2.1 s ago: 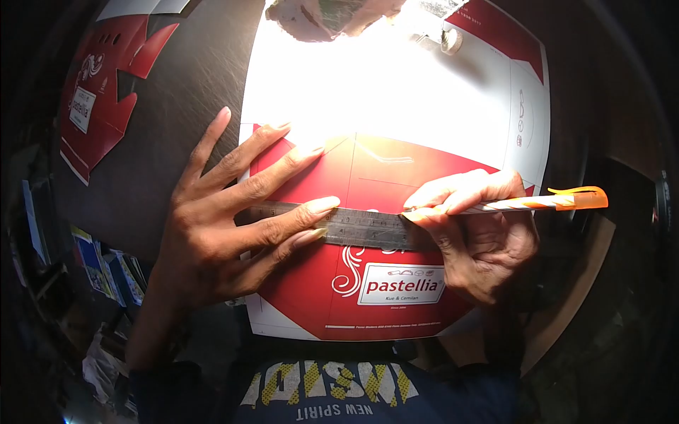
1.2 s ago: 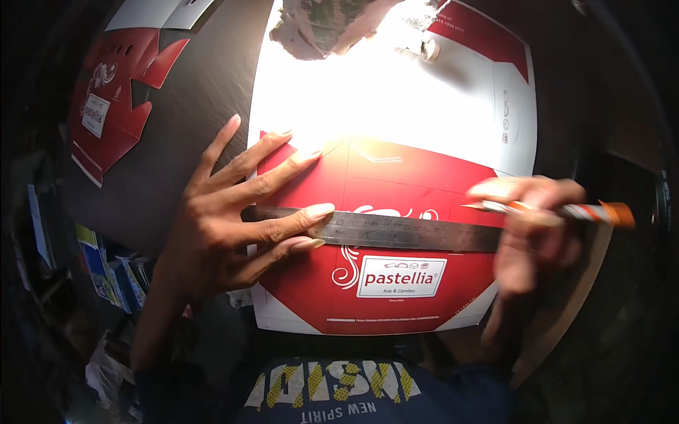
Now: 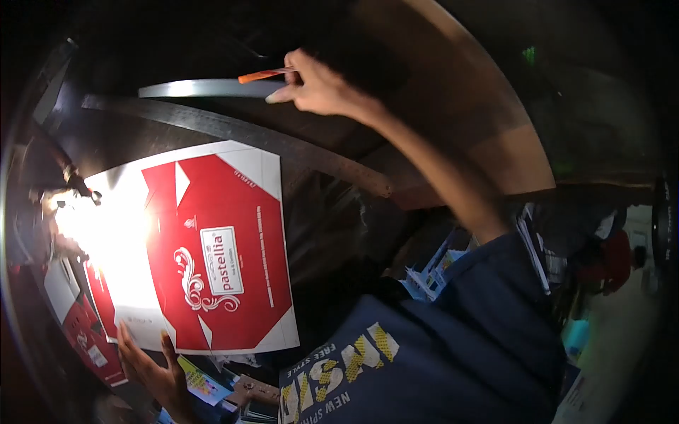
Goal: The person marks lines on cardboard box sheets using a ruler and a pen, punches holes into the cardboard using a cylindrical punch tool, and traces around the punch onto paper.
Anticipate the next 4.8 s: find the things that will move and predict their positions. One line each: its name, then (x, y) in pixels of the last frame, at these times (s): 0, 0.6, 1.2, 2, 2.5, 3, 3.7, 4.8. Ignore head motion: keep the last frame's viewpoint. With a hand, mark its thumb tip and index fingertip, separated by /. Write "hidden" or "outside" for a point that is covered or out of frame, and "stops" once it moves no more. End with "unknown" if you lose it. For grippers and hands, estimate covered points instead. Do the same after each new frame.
orange-capped pen: (271, 73) (351, 214) (268, 269) (273, 267) (274, 266) (273, 267) (276, 266) (150, 221)
dark flat metal strip: (217, 89) (216, 203) (176, 278) (173, 276) (174, 275) (175, 276) (184, 276) hidden
uncut red and white printed cardboard sheet: (170, 249) (172, 267) (171, 248) stops
left hand: (163, 335)/(120, 324) (174, 304)/(131, 308) (191, 275)/(128, 291) (195, 273)/(130, 289) (196, 273)/(130, 288) (202, 274)/(133, 286) unknown
right hand: (269, 99)/(286, 76) (307, 245)/(290, 209) (251, 261)/(230, 242) (253, 257)/(237, 239) (254, 259)/(238, 239) (257, 256)/(235, 240) (258, 256)/(239, 238) (156, 253)/(147, 246)

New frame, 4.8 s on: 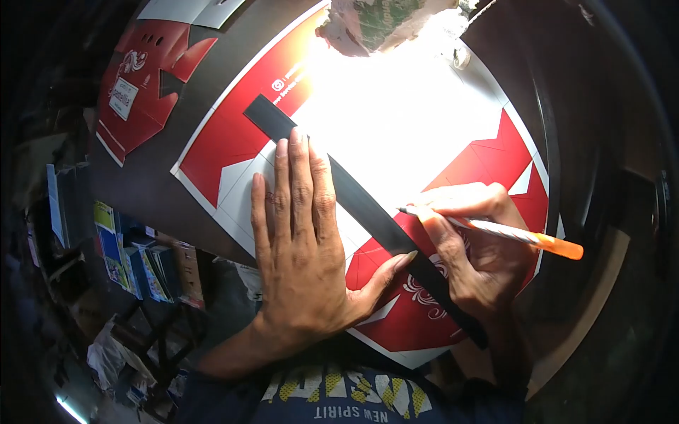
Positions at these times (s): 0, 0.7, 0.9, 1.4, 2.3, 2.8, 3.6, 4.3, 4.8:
orange-capped pen: (493, 229) (495, 268) (504, 289) (506, 276) (541, 288) (540, 156) (528, 109) (560, 109) (558, 108)
dark flat metal strip: hidden (374, 219) (375, 220) (353, 215) (492, 183) (508, 109) hidden hidden hidden
die-cut red and white box blank with holes: (159, 45) (159, 45) (159, 45) (159, 45) (148, 45) (122, 92) (136, 81) (136, 89) (136, 89)
right hand: (428, 221)/(437, 205) (432, 252)/(448, 245) (448, 270)/(461, 266) (441, 258)/(452, 259) (525, 285)/(531, 280) (536, 192)/(550, 175) (529, 133)/(543, 132) (566, 128)/(568, 118) (562, 124)/(570, 119)

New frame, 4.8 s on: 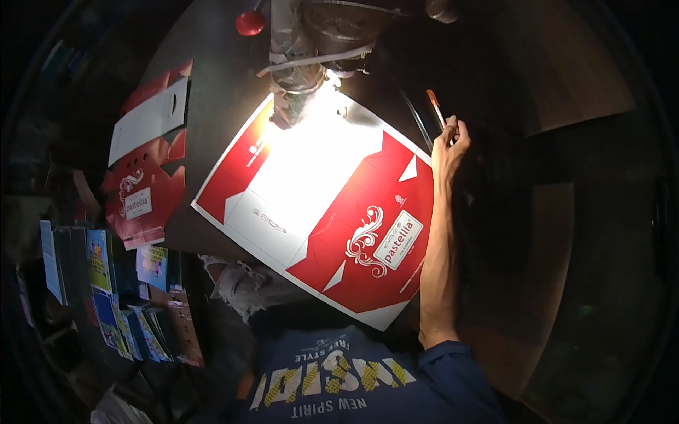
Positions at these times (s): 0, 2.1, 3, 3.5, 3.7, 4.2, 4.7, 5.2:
die-cut red and white box blank with holes: (146, 157) (113, 162) (49, 136) (75, 84) (86, 63) (81, 43) (76, 71) (67, 64)
left hand: (246, 287)/(238, 279) (149, 326)/(156, 325) (24, 190)/(38, 170) (50, 86)/(56, 86) unknown
right hand: (443, 122)/(451, 115) (114, 244)/(97, 204) unknown

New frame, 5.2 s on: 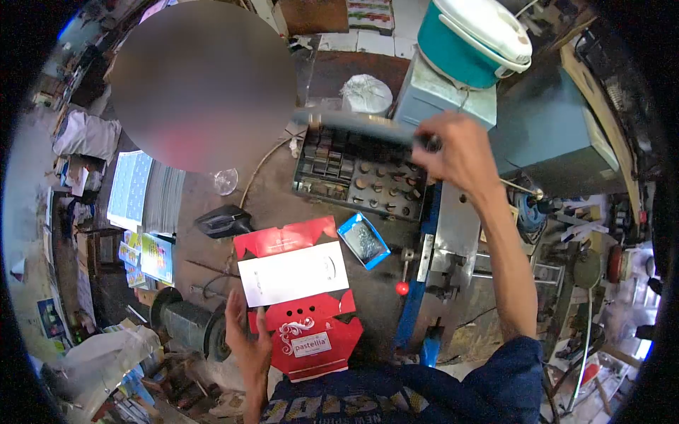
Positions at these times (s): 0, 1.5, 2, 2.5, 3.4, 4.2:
die-cut red and white box blank with holes: (299, 297) (300, 291) (298, 291) (263, 329) (256, 401) (252, 408)
cylindrical metal punch: hidden (405, 143) (417, 131) (299, 363) outside outside
left hand: (255, 311)/(231, 292) (261, 291)/(240, 285) (257, 296)/(272, 289) (248, 362)/(250, 336) outside/(262, 423) outside
right hand: (417, 152)/(422, 130) (412, 154)/(400, 139) (420, 128)/(422, 123) (308, 376)/(294, 356) outside outside

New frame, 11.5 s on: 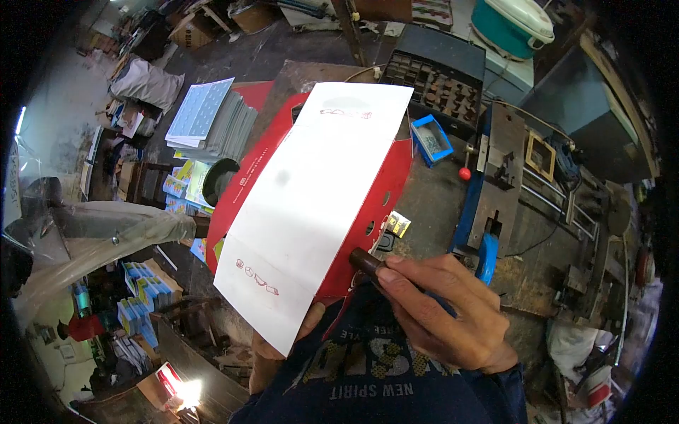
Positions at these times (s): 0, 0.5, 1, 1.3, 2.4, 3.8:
die-cut red and white box blank with holes: hidden hidden hidden (319, 218) (320, 218) (157, 386)
cylindrical metal punch: (373, 268) (367, 267) (386, 264) (385, 255) (397, 225) (139, 378)
right hand: (403, 306)/(391, 271) (402, 314)/(387, 275) (402, 292)/(402, 251) (400, 287)/(398, 242) (396, 238)/(408, 200) (140, 372)/(132, 377)

